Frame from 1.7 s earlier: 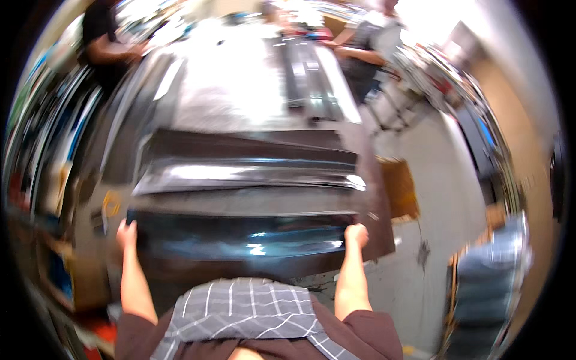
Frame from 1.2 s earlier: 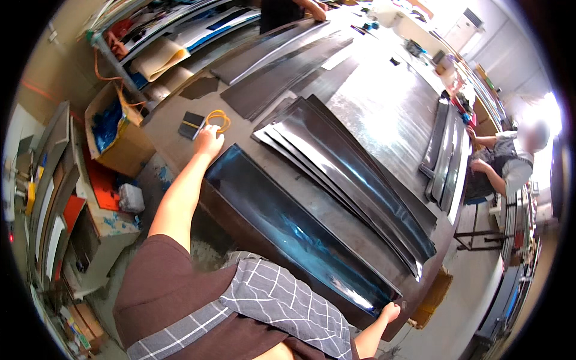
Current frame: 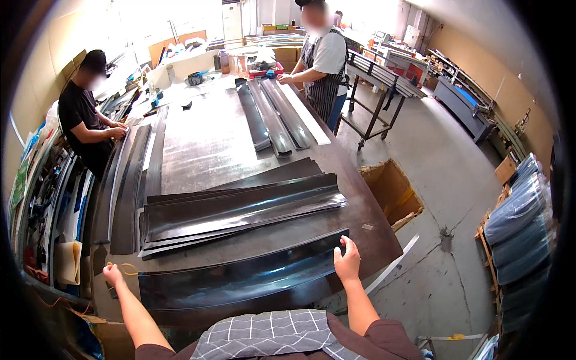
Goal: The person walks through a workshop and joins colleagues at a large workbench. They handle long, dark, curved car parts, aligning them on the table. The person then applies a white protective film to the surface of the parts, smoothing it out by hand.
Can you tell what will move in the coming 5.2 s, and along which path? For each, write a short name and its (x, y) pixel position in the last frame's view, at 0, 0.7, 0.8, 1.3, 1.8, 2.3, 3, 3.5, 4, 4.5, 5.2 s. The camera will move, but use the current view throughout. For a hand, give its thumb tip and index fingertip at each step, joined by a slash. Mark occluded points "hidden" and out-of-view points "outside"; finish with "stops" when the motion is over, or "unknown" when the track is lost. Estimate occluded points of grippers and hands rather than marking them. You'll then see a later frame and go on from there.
stack of glossy blue film strips: (248, 277) (274, 272) (274, 272) (276, 274) (272, 274) (267, 272) (270, 272) (264, 270) (261, 269) (245, 277) (249, 275)
yellow rubber band: (115, 274) (339, 275) (357, 272) (372, 266) (360, 254) (360, 259) (356, 248) (349, 243) (344, 243) (340, 240) (340, 240)
left hand: (110, 265)/(108, 265) (328, 268)/(326, 265) (335, 263)/(334, 259) (328, 248)/(322, 244) (342, 251)/(335, 247) (344, 251)/(336, 247) (347, 254)/(338, 252) (342, 244)/(334, 241) (340, 243)/(334, 241) (349, 235)/(340, 232) (221, 262)/(212, 260)
right hand: (336, 248)/(342, 238) (349, 274)/(342, 266) (363, 277)/(357, 265) (367, 263)/(361, 268) (347, 268)/(354, 256) (347, 272)/(357, 259) (352, 243)/(345, 244) (350, 267)/(346, 266) (344, 266)/(335, 265) (351, 255)/(342, 257) (354, 250)/(345, 258)

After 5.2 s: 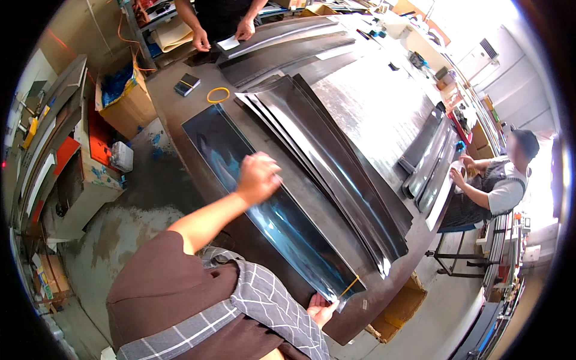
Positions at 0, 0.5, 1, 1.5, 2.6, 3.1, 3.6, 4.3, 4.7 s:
stack of glossy blue film strips: (275, 211) (258, 191) (242, 175) (234, 166) (227, 160) (224, 158) (235, 179) (242, 197) (269, 214)
yellow rubber band: (218, 94) (218, 94) (218, 94) (178, 109) (202, 120) (195, 118) (194, 134) (191, 139) (232, 135)
left hand: (278, 181)/(276, 171) (210, 128)/(202, 116) (212, 113)/(211, 105) (180, 104)/(185, 105) (198, 129)/(195, 136) (200, 146)/(202, 149) (200, 161)/(206, 162) (200, 186)/(206, 182) (216, 176)/(214, 180)
right hand: (337, 300)/(325, 294) (250, 183)/(256, 182) (230, 145)/(248, 138) (227, 142)/(241, 130) (223, 113)/(230, 120) (224, 126)/(226, 128) (236, 148)/(235, 150) (237, 154)/(235, 157) (271, 172)/(276, 171)

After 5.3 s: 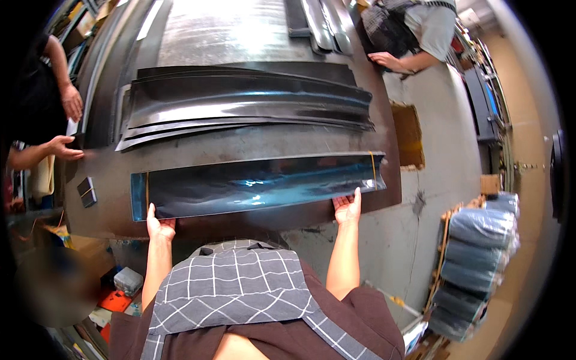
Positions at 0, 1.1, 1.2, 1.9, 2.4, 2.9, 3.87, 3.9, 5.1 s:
stack of glossy blue film strips: (259, 185) (292, 82) (273, 76) (246, 6) stops
stack of curved glossy black strips: (250, 103) (250, 103) (250, 103) (250, 103) (250, 103) (244, 129) (239, 100) stops
left hand: (151, 202)/(158, 202) (225, 48)/(235, 44) (224, 45)/(234, 43) (202, 37)/(199, 32) (183, 95)/(187, 70) (187, 103)/(187, 98) (185, 80)/(187, 76) (185, 81)/(186, 77) (169, 88)/(171, 80)
right hand: (357, 186)/(345, 189) (342, 165)/(349, 135) (375, 167)/(344, 131) (274, 48)/(265, 38) (279, 75)/(284, 64) (308, 109)/(307, 104) (302, 73)/(294, 68) (300, 74)/(293, 69) (306, 87)/(306, 84)

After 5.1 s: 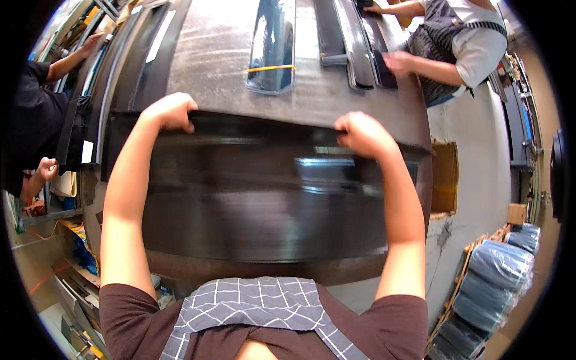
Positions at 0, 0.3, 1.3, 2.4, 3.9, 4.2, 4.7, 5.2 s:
stack of curved glossy black strips: (268, 144) (270, 88) stops
stack of flat dark sheets: (265, 220) (265, 220) (267, 199) (253, 166) (269, 144) stops
flat dark rectangular sheet: hidden hidden hidden (250, 214) (256, 226) (257, 214) stops
black strip with white backing: hidden hidden hidden hidden (285, 107) (288, 104) (322, 179) (271, 206)
left hand: (189, 130)/(192, 120) (223, 146)/(227, 119) (214, 187)/(206, 179) (233, 207)/(229, 202) (259, 258)/(246, 245) (266, 258)/(252, 245) (271, 221)/(259, 209) (203, 199)/(212, 179)
right hand: (344, 142)/(344, 138) (330, 145)/(340, 115) (340, 185)/(346, 182) (327, 213)/(329, 197) (402, 114)/(398, 109) (397, 118)/(398, 114) (451, 196)/(449, 186) (409, 241)/(423, 214)

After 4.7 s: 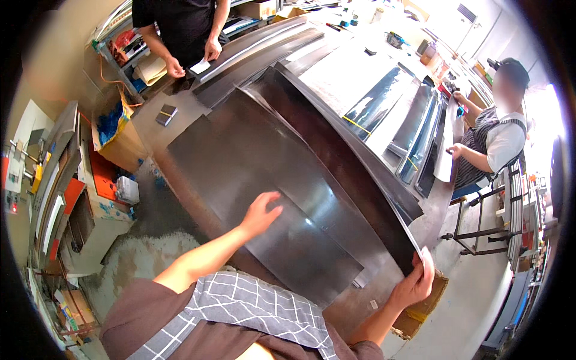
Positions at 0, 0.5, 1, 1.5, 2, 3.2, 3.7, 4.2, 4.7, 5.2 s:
black strip with white backing: (347, 166) (291, 199) (249, 187) (250, 198) (249, 198) (252, 216) (253, 213) (252, 224) stops
left hand: (279, 208)/(278, 195) (254, 154)/(267, 152) (211, 173)/(217, 166) (210, 197)/(202, 183) (209, 195)/(200, 172) (198, 173)/(190, 156) (251, 220)/(252, 192) (262, 234)/(262, 202) (249, 210)/(240, 179) (205, 148)/(192, 130)
right hand: (423, 262)/(425, 253) (361, 318)/(387, 305) (307, 237)/(317, 227) (291, 230)/(293, 229) (289, 231)/(292, 228) (311, 253)/(322, 254) (307, 251)/(317, 251) (266, 230)/(286, 220) (310, 268)/(340, 268) (326, 280)/(353, 285)

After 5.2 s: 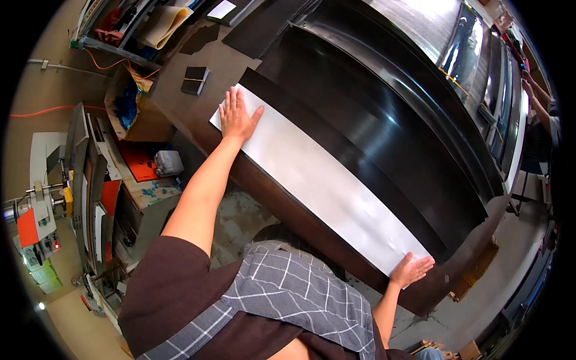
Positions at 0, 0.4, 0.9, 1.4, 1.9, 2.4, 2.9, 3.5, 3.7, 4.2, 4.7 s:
flat dark rectangular sheet: hidden hidden (404, 149) (398, 148) (465, 239) (359, 187) (352, 193) stops
left hand: (262, 109)/(238, 88) (244, 96)/(225, 79) (261, 120)/(247, 101) (323, 197)/(323, 174) (345, 180)/(334, 159) (276, 140)/(283, 137) (311, 182)/(306, 159) unknown
right hand: (410, 252)/(432, 257) (409, 251)/(429, 258) (446, 242)/(456, 243) (463, 221)/(466, 219) (494, 310)/(498, 304) (455, 251)/(456, 248) (490, 210)/(490, 208) (477, 234)/(480, 237) (482, 243)/(478, 247) (477, 248)/(476, 256) (471, 268)/(473, 268)

